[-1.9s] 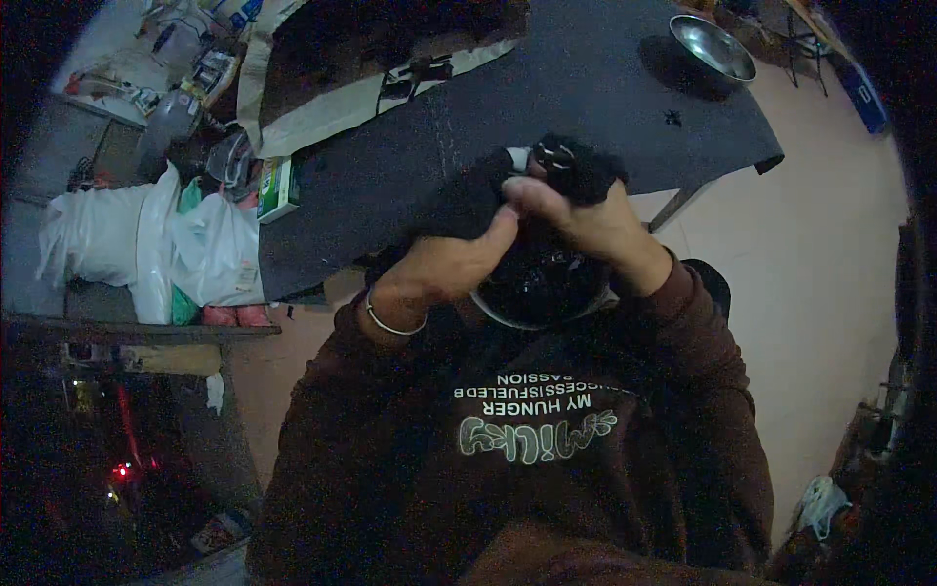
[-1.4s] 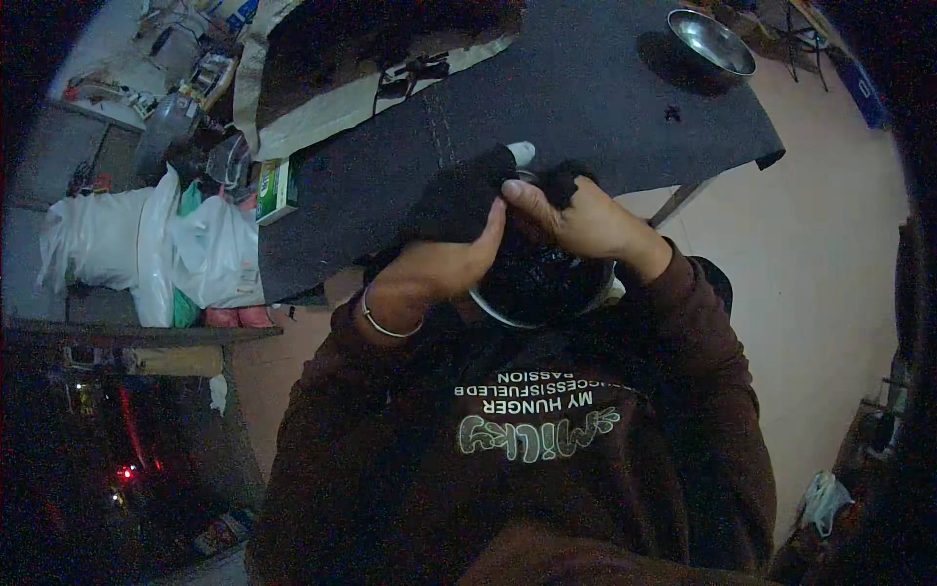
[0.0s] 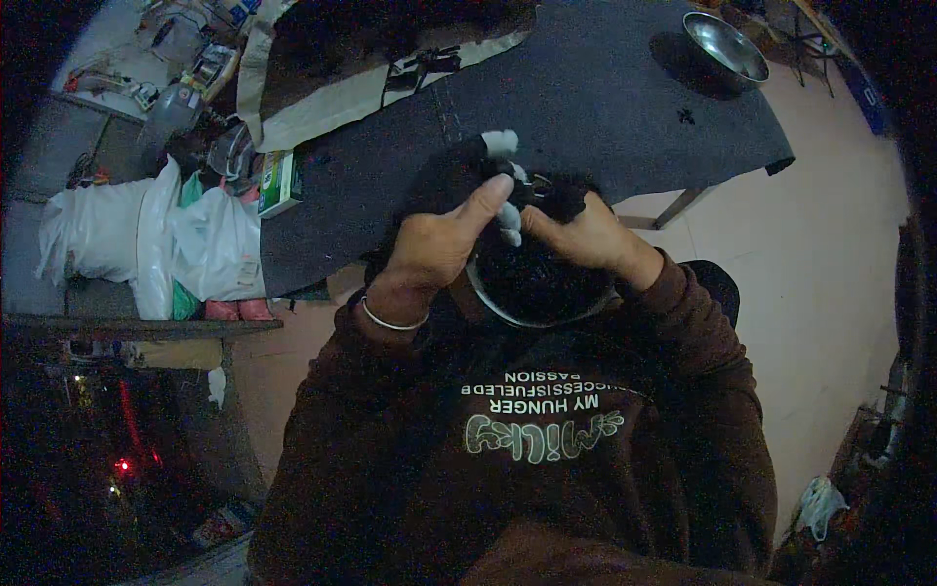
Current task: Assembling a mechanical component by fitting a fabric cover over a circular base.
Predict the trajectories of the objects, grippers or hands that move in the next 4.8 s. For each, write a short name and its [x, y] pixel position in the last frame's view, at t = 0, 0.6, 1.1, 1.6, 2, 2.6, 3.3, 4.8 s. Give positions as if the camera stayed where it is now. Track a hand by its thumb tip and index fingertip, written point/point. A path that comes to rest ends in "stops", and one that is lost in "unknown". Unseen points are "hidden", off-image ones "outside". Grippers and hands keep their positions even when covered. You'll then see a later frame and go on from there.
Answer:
bunch of metal wire loops: [536, 186] [558, 197] [567, 191] [555, 163] [543, 194] [569, 162] [563, 187] [581, 147]
small black clip: [511, 185] [489, 180] [515, 191] [512, 191] [519, 192] hidden hidden hidden
small black clip: [406, 78] [406, 78] [406, 78] [406, 78] [406, 78] [406, 78] [406, 78] [542, 173]
left hand: [504, 194]/[496, 169] [471, 180]/[489, 174] [525, 224]/[523, 202] [509, 234]/[511, 205] [497, 221]/[508, 207] [511, 239]/[503, 185] [480, 166]/[455, 168] [536, 193]/[527, 170]
right hand: [523, 216]/[520, 208] [541, 208]/[527, 189] [541, 217]/[535, 192] [521, 201]/[528, 194] [533, 210]/[553, 230] [546, 187]/[553, 200] [566, 211]/[563, 192] [560, 166]/[561, 184]

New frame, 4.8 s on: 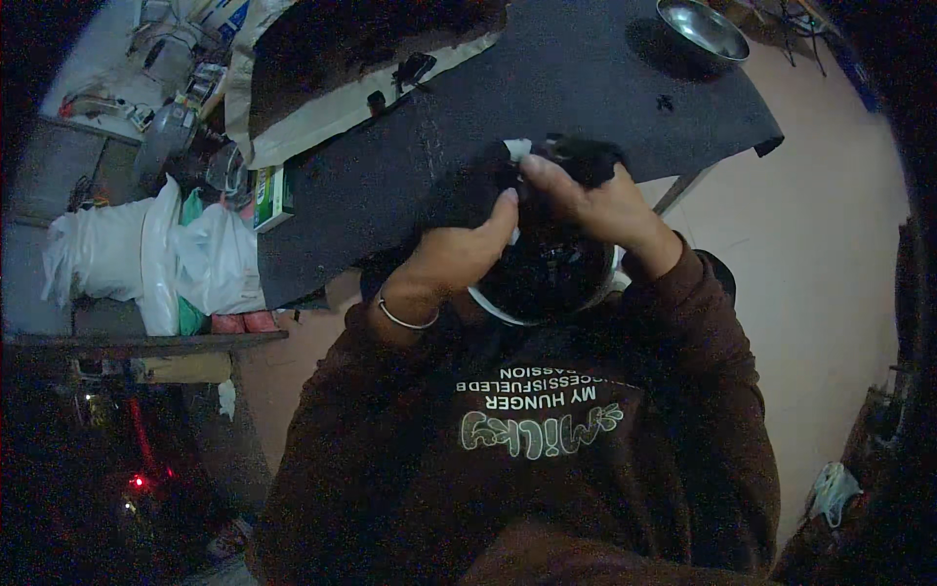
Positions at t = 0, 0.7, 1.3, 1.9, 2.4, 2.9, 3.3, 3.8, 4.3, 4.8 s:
bunch of metal wire loops: [556, 144] [539, 165] [525, 183] [532, 167] [559, 159] [549, 168] [541, 175] [527, 190] [530, 172] hidden
small black clip: [514, 173] [509, 178] [505, 183] [490, 183] [493, 191] [502, 187] hidden hidden hidden hidden
small black clip: [376, 103] [376, 103] [376, 103] [376, 103] [376, 103] [376, 103] [376, 103] [416, 128] [479, 172] [406, 284]
left hand: [514, 192]/[506, 171] [488, 218]/[493, 191] [499, 232]/[501, 196] [482, 195]/[468, 180] [485, 232]/[489, 200] [489, 247]/[500, 200] [478, 216]/[449, 219] [389, 96]/[377, 115] [473, 193]/[461, 161] [413, 264]/[433, 262]
right hand: [535, 165]/[540, 182] [505, 185]/[511, 218] [511, 197]/[531, 239] [522, 191]/[515, 198] [520, 194]/[518, 182] [506, 202]/[522, 223] [527, 193]/[546, 213] [516, 213]/[523, 209] [508, 187]/[506, 174] [458, 254]/[451, 230]

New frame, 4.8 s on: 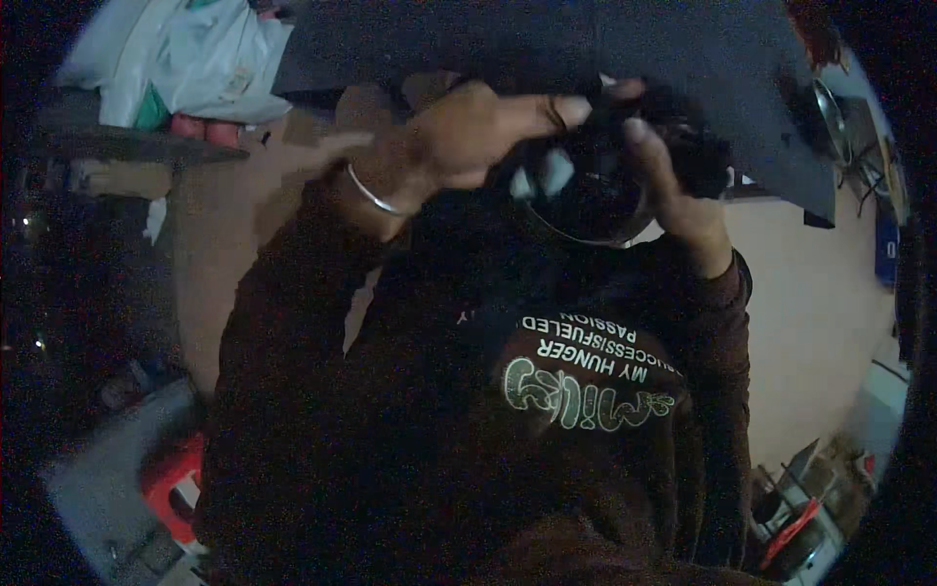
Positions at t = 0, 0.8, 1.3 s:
left hand: [571, 103]/[561, 116] [453, 168]/[443, 139] [449, 170]/[438, 138]
right hand: [636, 125]/[626, 99] [488, 146]/[497, 130] [468, 159]/[474, 131]

